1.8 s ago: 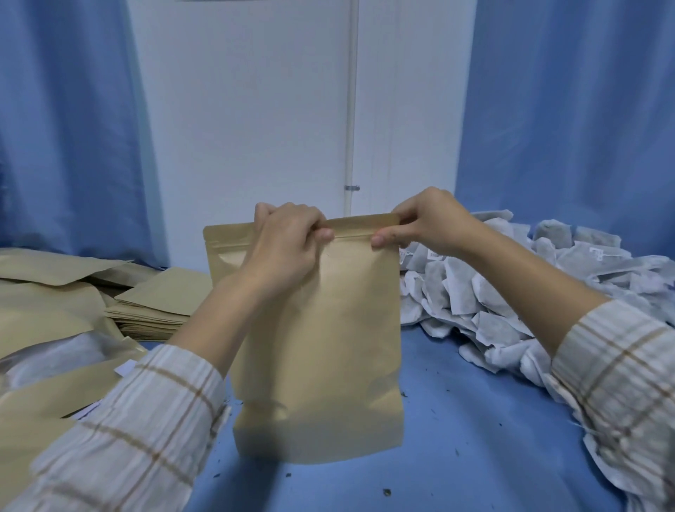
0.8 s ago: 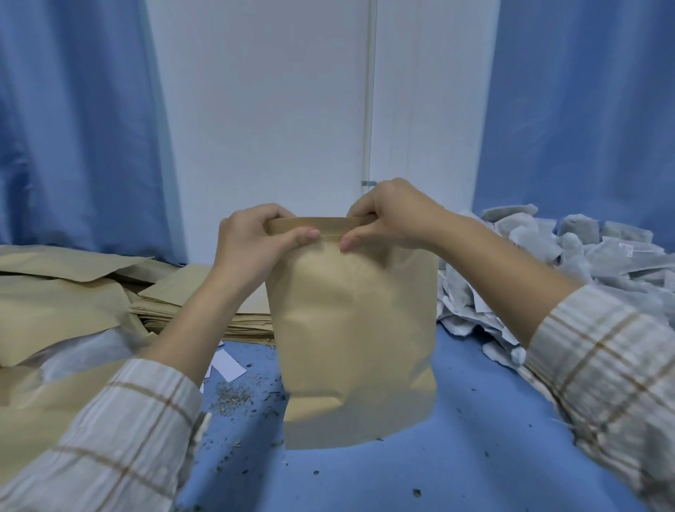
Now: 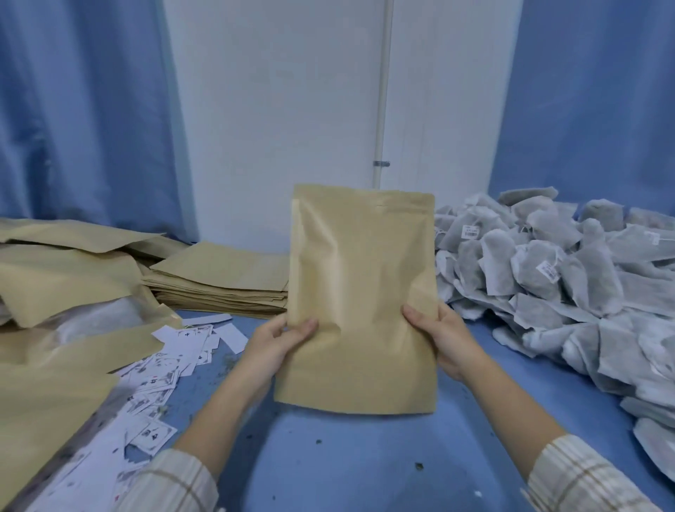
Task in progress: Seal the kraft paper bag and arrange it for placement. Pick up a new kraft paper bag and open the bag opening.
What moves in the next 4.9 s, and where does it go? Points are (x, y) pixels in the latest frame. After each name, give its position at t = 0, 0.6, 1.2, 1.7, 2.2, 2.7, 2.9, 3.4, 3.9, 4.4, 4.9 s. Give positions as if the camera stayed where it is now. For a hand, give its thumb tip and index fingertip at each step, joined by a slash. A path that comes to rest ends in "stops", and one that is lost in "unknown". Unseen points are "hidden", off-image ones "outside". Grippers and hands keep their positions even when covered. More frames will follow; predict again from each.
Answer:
kraft paper bag: (361, 301) outside hidden hidden hidden hidden hidden hidden hidden hidden hidden
kraft paper bag: (227, 266) (227, 266) (227, 266) (227, 266) (227, 266) (243, 249) (246, 254) (259, 262) (263, 333) (234, 380) (250, 380)
small white sachet: hidden (317, 294) (326, 297) (342, 295) (351, 315) stops
left hand: (316, 323)/(320, 324) (165, 276)/(200, 275) (325, 306)/(330, 309) (340, 302)/(341, 306) (286, 315)/(293, 312) (284, 307)/(291, 310) (266, 310)/(270, 317) (269, 301)/(259, 282) (222, 342)/(260, 313) (308, 347)/(309, 331) (336, 328)/(316, 345)
right hand: (402, 308)/(399, 296) (121, 220)/(137, 245) (344, 293)/(348, 285) (354, 297)/(356, 286) (272, 296)/(272, 274) (285, 306)/(276, 274) (289, 307)/(280, 291) (289, 341)/(291, 327) (381, 278)/(350, 297) (345, 357)/(337, 358) (325, 358)/(322, 356)

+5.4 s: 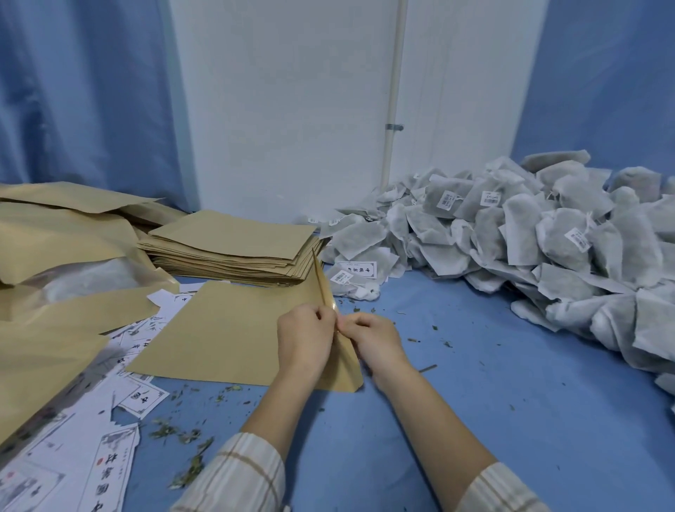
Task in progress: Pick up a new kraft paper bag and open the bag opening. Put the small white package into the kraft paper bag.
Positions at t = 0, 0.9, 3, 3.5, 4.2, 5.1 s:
kraft paper bag: (245, 334) (217, 359) (215, 334) (212, 328) (216, 323) (209, 323)
small white sachet: (356, 288) (356, 288) (356, 288) (346, 283) (336, 292) hidden
white paper label: (359, 269) (359, 269) (359, 269) (359, 269) (359, 269) (345, 268)
left hand: (319, 307)/(328, 326) (327, 317)/(324, 329) (280, 271)/(288, 264) (284, 264)/(288, 262) (285, 256)/(290, 251) (282, 263)/(286, 256)
right hand: (334, 317)/(331, 325) (352, 317)/(354, 308) (309, 290)/(305, 290) (363, 284)/(364, 274) (332, 281)/(322, 278) (357, 266)/(350, 260)

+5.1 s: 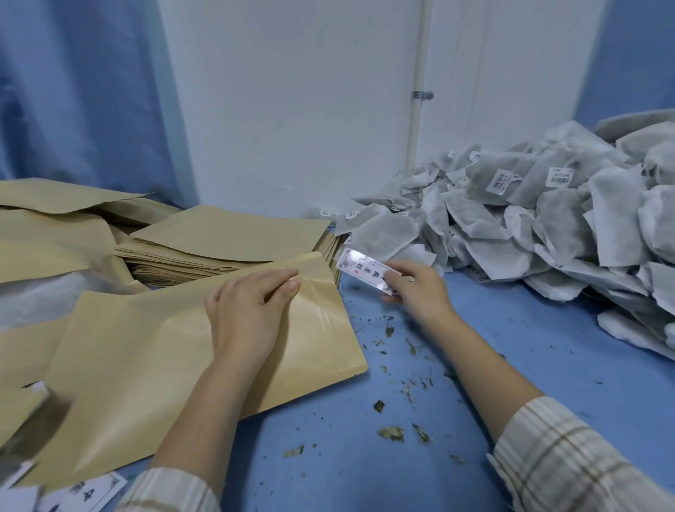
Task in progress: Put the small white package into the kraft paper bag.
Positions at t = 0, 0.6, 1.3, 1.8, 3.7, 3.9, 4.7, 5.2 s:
kraft paper bag: (190, 364) (212, 352) (189, 357) (187, 352) (241, 352) (248, 345) (257, 338) (288, 334)
small white sachet: (382, 234) (382, 234) (368, 251) (346, 291) hidden hidden hidden hidden
white paper label: hidden hidden hidden (367, 244) (367, 244) (420, 265) (426, 252) (434, 237)
small white sachet: hidden hidden hidden hidden (434, 253) (431, 257) (421, 274) hidden
left hand: (290, 273)/(295, 264) (312, 276)/(320, 266) (287, 273)/(294, 266) (283, 257)/(291, 250) (337, 268)/(343, 261) (341, 255)/(345, 250) (340, 248)/(345, 243) (376, 249)/(382, 245)
right hand: (387, 272)/(377, 264) (327, 296)/(329, 297) (369, 245)/(377, 250) (332, 300)/(327, 291) (344, 300)/(330, 293) (418, 250)/(407, 239) (414, 247)/(411, 240) (387, 276)/(378, 272)

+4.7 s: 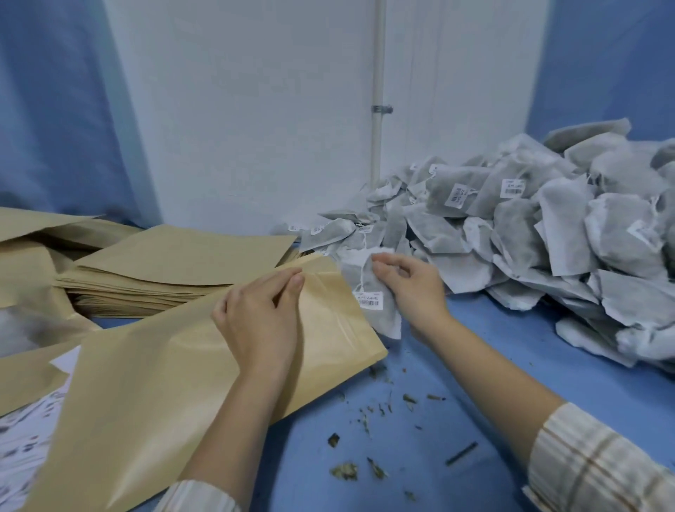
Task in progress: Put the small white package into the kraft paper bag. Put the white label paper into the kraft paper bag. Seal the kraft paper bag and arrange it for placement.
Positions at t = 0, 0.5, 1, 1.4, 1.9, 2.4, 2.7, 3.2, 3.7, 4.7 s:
kraft paper bag: (200, 375) (233, 369) (224, 372) (221, 368) (305, 357) (323, 367) (396, 325) (332, 291) (435, 382) (517, 403)
small white sachet: (437, 230) (437, 230) (437, 229) (403, 270) hidden hidden hidden hidden hidden hidden
left hand: (291, 271)/(298, 265) (327, 271)/(334, 266) (315, 273)/(321, 268) (313, 269)/(319, 264) (394, 283)/(401, 279) (402, 276)/(416, 263) (528, 431)/(485, 228) (230, 104)/(206, 24) outside (361, 65)/(357, 114)
right hand: (372, 264)/(368, 257) (346, 296)/(337, 291) (414, 249)/(428, 237) (421, 270)/(430, 246) (425, 315)/(417, 310) (442, 277)/(416, 238) (481, 256)/(463, 267) outside/(547, 119) outside (395, 12)/(482, 87)

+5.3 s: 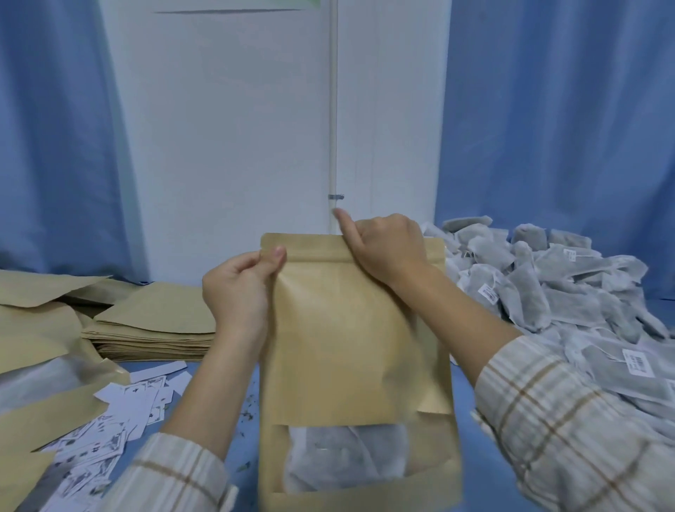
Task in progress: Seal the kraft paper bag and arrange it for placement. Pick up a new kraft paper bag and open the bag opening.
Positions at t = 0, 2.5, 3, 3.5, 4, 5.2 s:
kraft paper bag: (356, 375) outside outside outside outside hidden
kraft paper bag: (158, 308) (158, 308) (166, 316) (175, 325) (255, 343) (235, 425)
right hand: (331, 215)/(361, 251) (167, 323)/(182, 312) unknown

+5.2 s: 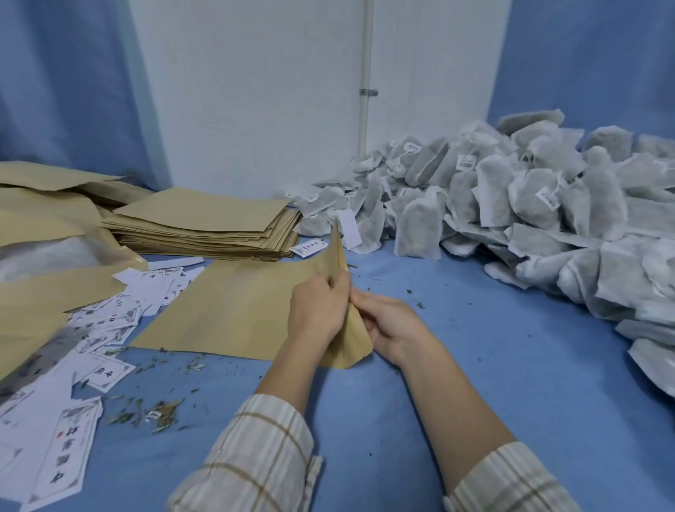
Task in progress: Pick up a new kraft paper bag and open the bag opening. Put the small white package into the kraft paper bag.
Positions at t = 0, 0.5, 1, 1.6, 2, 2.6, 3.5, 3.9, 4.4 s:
kraft paper bag: (248, 311) (239, 320) (238, 318) (227, 298) (266, 299) (248, 316) (273, 289) (278, 281) (269, 288)
small white sachet: (419, 225) (419, 225) (419, 225) (419, 225) (419, 225) (419, 225) (379, 217) hidden hidden
small white sachet: hidden hidden hidden hidden hidden hidden (413, 208) (413, 208) (388, 217)
left hand: (339, 268)/(341, 295) (344, 290)/(345, 313) (346, 284)/(345, 307) (354, 265)/(343, 285) (381, 252)/(358, 274) (345, 244)/(347, 254) (347, 227)/(349, 220) (345, 225)/(346, 230) (341, 232)/(337, 221)
right hand: (343, 290)/(337, 294) (362, 292)/(365, 315) (369, 290)/(362, 280) (348, 285)/(345, 291) unknown

